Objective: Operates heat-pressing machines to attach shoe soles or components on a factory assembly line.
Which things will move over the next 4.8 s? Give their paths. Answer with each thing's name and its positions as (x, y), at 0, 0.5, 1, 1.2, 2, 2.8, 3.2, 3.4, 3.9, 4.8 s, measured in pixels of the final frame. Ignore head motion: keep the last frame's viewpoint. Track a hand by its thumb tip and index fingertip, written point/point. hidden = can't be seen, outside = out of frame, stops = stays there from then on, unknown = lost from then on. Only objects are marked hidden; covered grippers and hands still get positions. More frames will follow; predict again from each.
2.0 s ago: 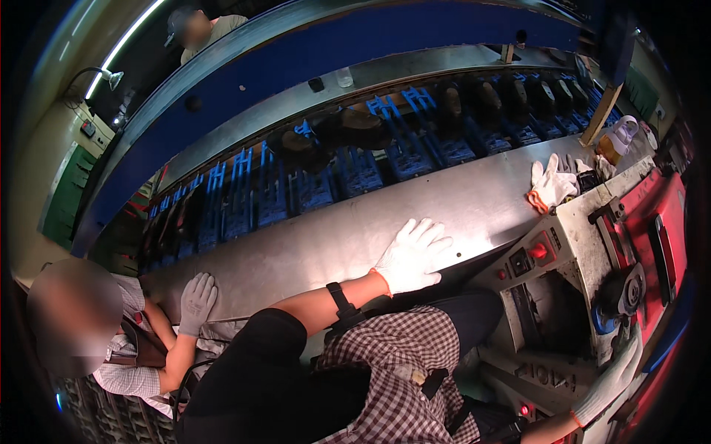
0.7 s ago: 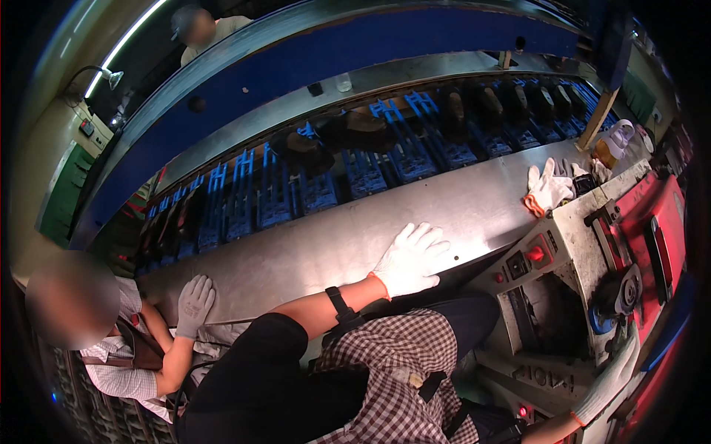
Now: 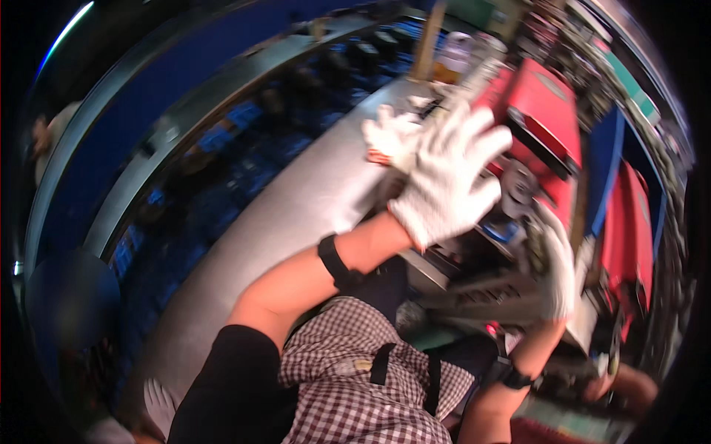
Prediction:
red press lid with black handle: (539, 120) (537, 135) (568, 113) (598, 90) (586, 72) (586, 72) (586, 72) (586, 72) (586, 72) (595, 85)
cam latch with taped handle: (520, 198) (488, 206) (495, 214) stops
black shoe on a last: hidden hidden (526, 147) (517, 148) (380, 104) (226, 118) stops
black shoe on a last: (196, 169) (196, 169) (196, 169) (196, 169) (196, 169) (196, 169) (192, 168) (194, 167) (277, 156) (526, 130)
left hand: (488, 188)/(499, 139) (529, 149)/(540, 137) (584, 88)/(588, 60) (582, 99)/(597, 60) (367, 111)/(402, 98) (233, 137)/(206, 130) (204, 142)/(181, 186) (193, 151)/(183, 173) (237, 174)/(281, 139) (587, 26)/outside
right hand: (546, 229)/(533, 210) (448, 216)/(480, 186) (552, 191)/(553, 179) (511, 134)/(535, 110) (472, 152)/(458, 108) (588, 240)/(589, 217) (582, 255)/(583, 234) (591, 260)/(591, 241) (447, 192)/(444, 141) (508, 123)/(530, 116)

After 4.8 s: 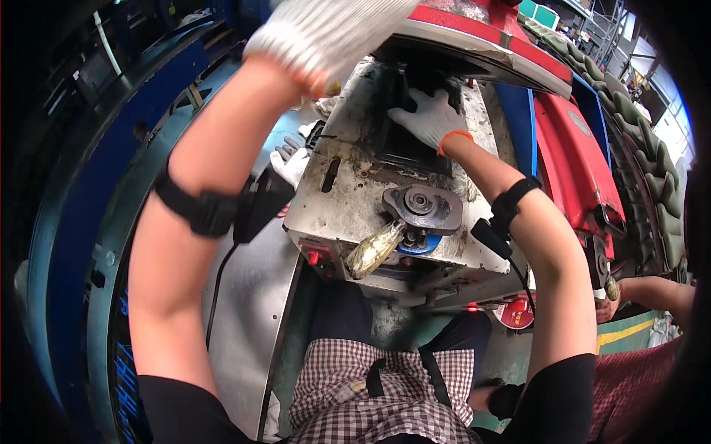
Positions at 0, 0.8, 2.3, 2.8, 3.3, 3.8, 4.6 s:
red press lid with black handle: (472, 33) (429, 111) (419, 104) stops
red press lid with black handle: (578, 161) (578, 161) (578, 161) (618, 138) (653, 136) stops
cam latch with taped handle: (603, 272) (603, 272) (599, 280) (592, 285) stops
black shoe on a last: hidden hidden hidden (567, 190) (593, 215) (326, 230) (155, 246)
left hand: outside (475, 130)/(436, 133) (577, 240)/(605, 205) (642, 115)/(644, 88) (625, 166)/(600, 115) (283, 298)/(305, 281) (167, 247)/(142, 250)
right hand: (396, 114)/(419, 93) (377, 291)/(364, 277) (581, 296)/(590, 278) (562, 201)/(578, 169) (627, 216)/(605, 210) (459, 303)/(438, 247) (476, 205)/(478, 184)

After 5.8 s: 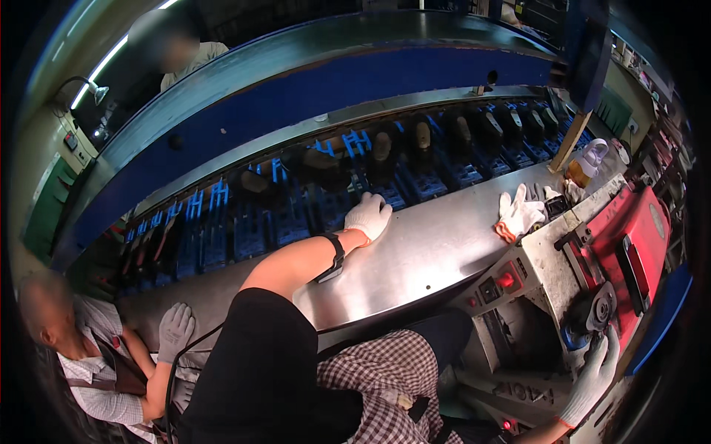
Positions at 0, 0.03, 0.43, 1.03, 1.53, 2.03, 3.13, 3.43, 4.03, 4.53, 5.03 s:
black shoe on a last: (322, 165) (322, 165) (322, 165) (319, 164) (323, 184) (553, 331) hidden hidden hidden hidden hidden
left hand: (388, 207)/(381, 206) (388, 207)/(381, 206) (387, 207)/(381, 205) (329, 145)/(293, 170) (307, 171)/(314, 170) (494, 331)/(535, 271) unknown
right hand: (605, 340)/(610, 329) (605, 340)/(610, 329) (607, 341)/(609, 330) (611, 343)/(615, 330) (608, 348)/(606, 337) (500, 407)/(567, 348) unknown

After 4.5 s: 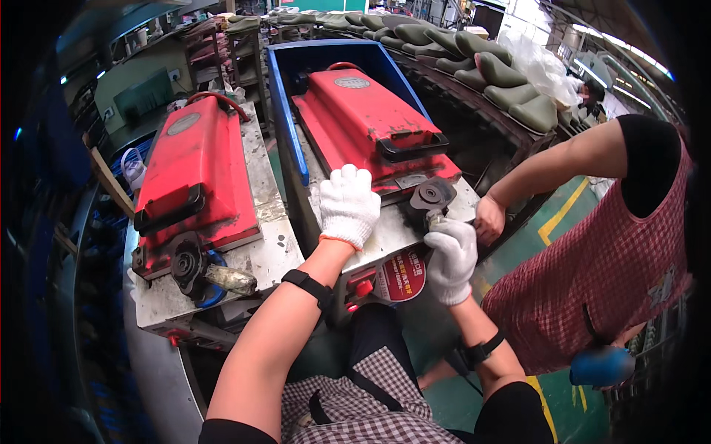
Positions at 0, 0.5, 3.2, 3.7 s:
left hand: (367, 192)/(362, 182) (367, 195)/(362, 185) (208, 199)/(204, 192) (203, 198)/(196, 200)
right hand: (433, 244)/(429, 239) (466, 179)/(464, 159) unknown

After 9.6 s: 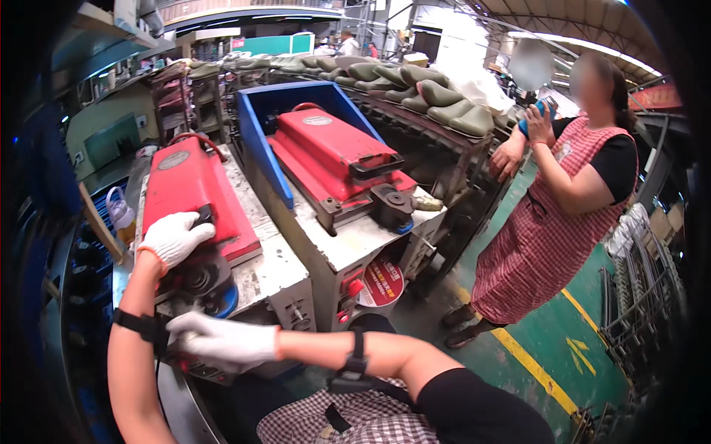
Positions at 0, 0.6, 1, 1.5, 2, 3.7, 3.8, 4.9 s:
red press lid with black handle: (191, 202) (172, 156) (117, 154) (73, 226) stops
black shoe on a last: hidden (175, 222) (198, 218) (132, 284) (96, 407) (98, 417) (98, 417) hidden
left hand: (210, 230)/(197, 233) (164, 140)/(159, 111) (158, 197)/(138, 153) (112, 293)/(135, 269) (96, 400)/(90, 400) unknown
right hand: (193, 344)/(177, 326) (215, 246)/(210, 235) (185, 238)/(182, 209) (153, 244)/(142, 235) (234, 211)/(224, 177) (279, 236)/(271, 232) (273, 236)/(265, 232) (178, 212)/(190, 186)

